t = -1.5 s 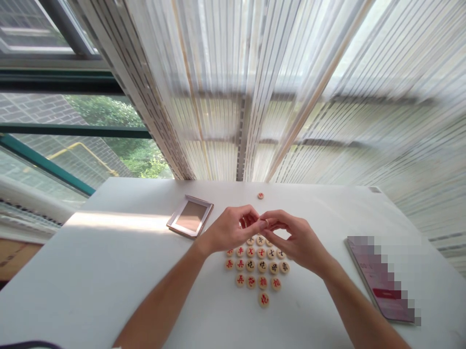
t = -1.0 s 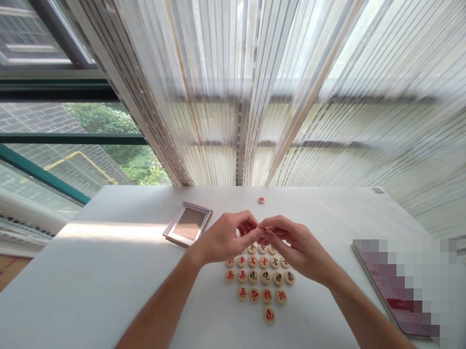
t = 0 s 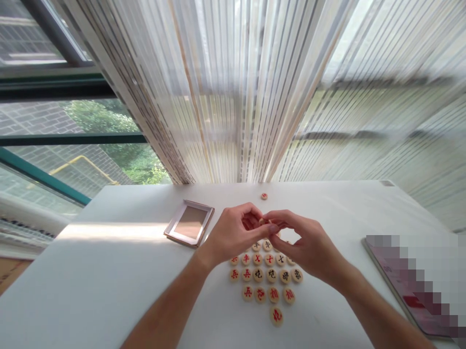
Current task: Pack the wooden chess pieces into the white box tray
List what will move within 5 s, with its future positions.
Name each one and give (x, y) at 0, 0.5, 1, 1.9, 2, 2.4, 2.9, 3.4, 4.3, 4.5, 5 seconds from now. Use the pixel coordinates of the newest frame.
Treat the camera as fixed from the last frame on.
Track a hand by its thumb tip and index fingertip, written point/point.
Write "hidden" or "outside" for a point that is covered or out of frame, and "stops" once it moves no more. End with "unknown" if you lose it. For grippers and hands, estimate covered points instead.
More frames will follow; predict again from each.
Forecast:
round wooden chess piece with red soldier character: (265, 221) (265, 223) (268, 225) (269, 223) (269, 223) (270, 222) (266, 228) (254, 284) (259, 321) (262, 320) (262, 318)
left hand: (279, 231)/(266, 226) (277, 230)/(269, 229) (264, 226)/(271, 228) (270, 234)/(272, 229) (269, 234)/(271, 231) (268, 234)/(272, 221) (271, 244)/(274, 232) (258, 302)/(253, 286) (260, 333)/(259, 316) (263, 333)/(261, 316) (259, 326)/(262, 318)
right hand: (271, 233)/(264, 223) (270, 234)/(265, 227) (270, 234)/(265, 227) (272, 230)/(268, 224) (272, 231)/(270, 225) (272, 230)/(272, 220) (267, 233)/(276, 228) (283, 271)/(276, 262) (283, 330)/(278, 337) (284, 327)/(281, 337) (287, 325)/(286, 341)

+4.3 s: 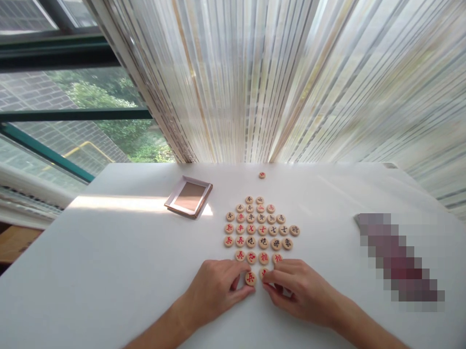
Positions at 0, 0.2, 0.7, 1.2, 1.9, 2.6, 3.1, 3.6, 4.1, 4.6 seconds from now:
round wooden chess piece with red general character: (261, 175) (261, 175) (261, 175) (261, 175) (261, 175) (259, 174) (258, 173) (223, 173) (258, 244) (250, 261)
left hand: (250, 288)/(251, 274) (253, 286)/(252, 274) (249, 281)/(253, 276) (248, 280)/(252, 275) (250, 283)/(253, 274) (265, 176)/(262, 169) (264, 176)/(263, 170) (229, 171)/(230, 166) (258, 258)/(261, 238) (248, 274)/(249, 252)
right hand: (270, 284)/(266, 290) (272, 282)/(269, 290) (274, 280)/(273, 293) (274, 283)/(273, 295) (274, 280)/(270, 290) (304, 226)/(300, 228) (304, 228)/(299, 231) (298, 228)/(296, 230) (272, 240)/(270, 233) (253, 253)/(256, 254)

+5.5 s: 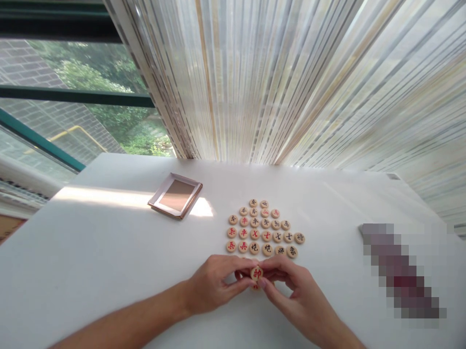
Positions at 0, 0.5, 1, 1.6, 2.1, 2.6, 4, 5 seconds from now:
round wooden chess piece with red general character: (256, 273) (257, 283) (254, 272) (252, 277) (249, 278) (255, 273) (256, 282) (250, 276)
left hand: (252, 286)/(259, 268) (251, 286)/(258, 276) (248, 284)/(256, 263) (252, 288)/(251, 270) (253, 287)/(247, 279) (244, 270)/(255, 267) (253, 288)/(260, 276) (252, 285)/(252, 270)
right hand: (260, 279)/(257, 273) (260, 279)/(260, 286) (263, 281)/(257, 268) (258, 285)/(253, 277) (253, 289)/(252, 288) (258, 281)/(258, 277) (259, 279)/(258, 282) (258, 285)/(254, 278)

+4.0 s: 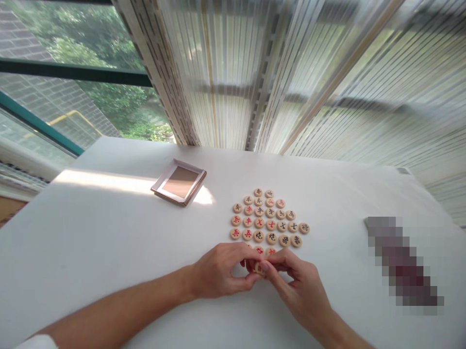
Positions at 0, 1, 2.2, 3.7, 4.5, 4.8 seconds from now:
round wooden chess piece with red general character: (260, 269) (254, 262) (256, 263) (259, 257) (253, 260) (256, 262)
left hand: (257, 274)/(265, 263) (257, 271)/(257, 257) (251, 255)/(256, 258) (255, 268)/(261, 251) (256, 272)/(252, 257) (254, 266)/(249, 261)
right hand: (264, 266)/(263, 268) (263, 271)/(259, 264) (260, 270)/(260, 265) (270, 260)/(263, 254) (262, 268)/(258, 263) (260, 270)/(256, 264)

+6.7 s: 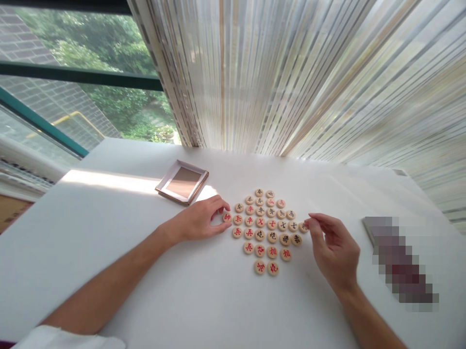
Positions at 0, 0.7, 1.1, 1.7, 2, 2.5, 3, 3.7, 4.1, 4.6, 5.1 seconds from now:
white box tray: (183, 181) (187, 173) (231, 154) (263, 151) (260, 155) (262, 159) (268, 155) (312, 159) (324, 178) stops
brown printed box lid: (183, 184) (187, 176) (231, 156) (264, 153) (261, 157) (263, 156) (248, 150) (260, 153) (272, 154) (295, 148) (269, 150)
left hand: (230, 224)/(230, 213) (201, 185)/(194, 188) (234, 176)/(230, 179) (262, 170)/(261, 150) (252, 159)/(239, 129) (254, 185)/(250, 135) (248, 177)/(242, 128) (253, 179)/(251, 143) (257, 171)/(255, 145) (265, 142)/(275, 160) (268, 157)/(267, 157)
right hand: (310, 222)/(310, 216) (330, 208)/(325, 206) (309, 197)/(304, 193) unknown

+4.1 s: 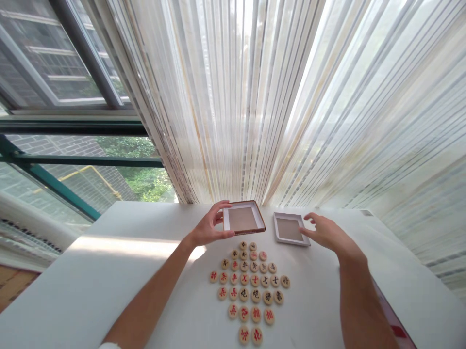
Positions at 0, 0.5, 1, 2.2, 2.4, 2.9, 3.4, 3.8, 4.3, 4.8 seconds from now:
white box tray: (291, 229) (291, 229) (291, 229) (291, 229) (291, 229) (282, 232) (289, 248) (196, 328) outside outside
brown printed box lid: (242, 218) (259, 213) (241, 214) (247, 220) (247, 222) stops
left hand: (233, 233)/(233, 207) (236, 210)/(250, 218) (243, 219)/(244, 215) (242, 234)/(240, 217) (241, 235)/(240, 225) (221, 238)/(223, 230) (205, 250)/(207, 249) (198, 259)/(208, 242) (187, 290)/(193, 291) (195, 309)/(199, 307)
right hand: (300, 228)/(303, 223) (265, 215)/(264, 210) (263, 214)/(264, 204) (259, 220)/(260, 217) (258, 222)/(260, 218) (278, 228)/(280, 225) (289, 241)/(286, 243) (230, 318)/(212, 316) (255, 311)/(242, 300) (299, 308)/(292, 294)

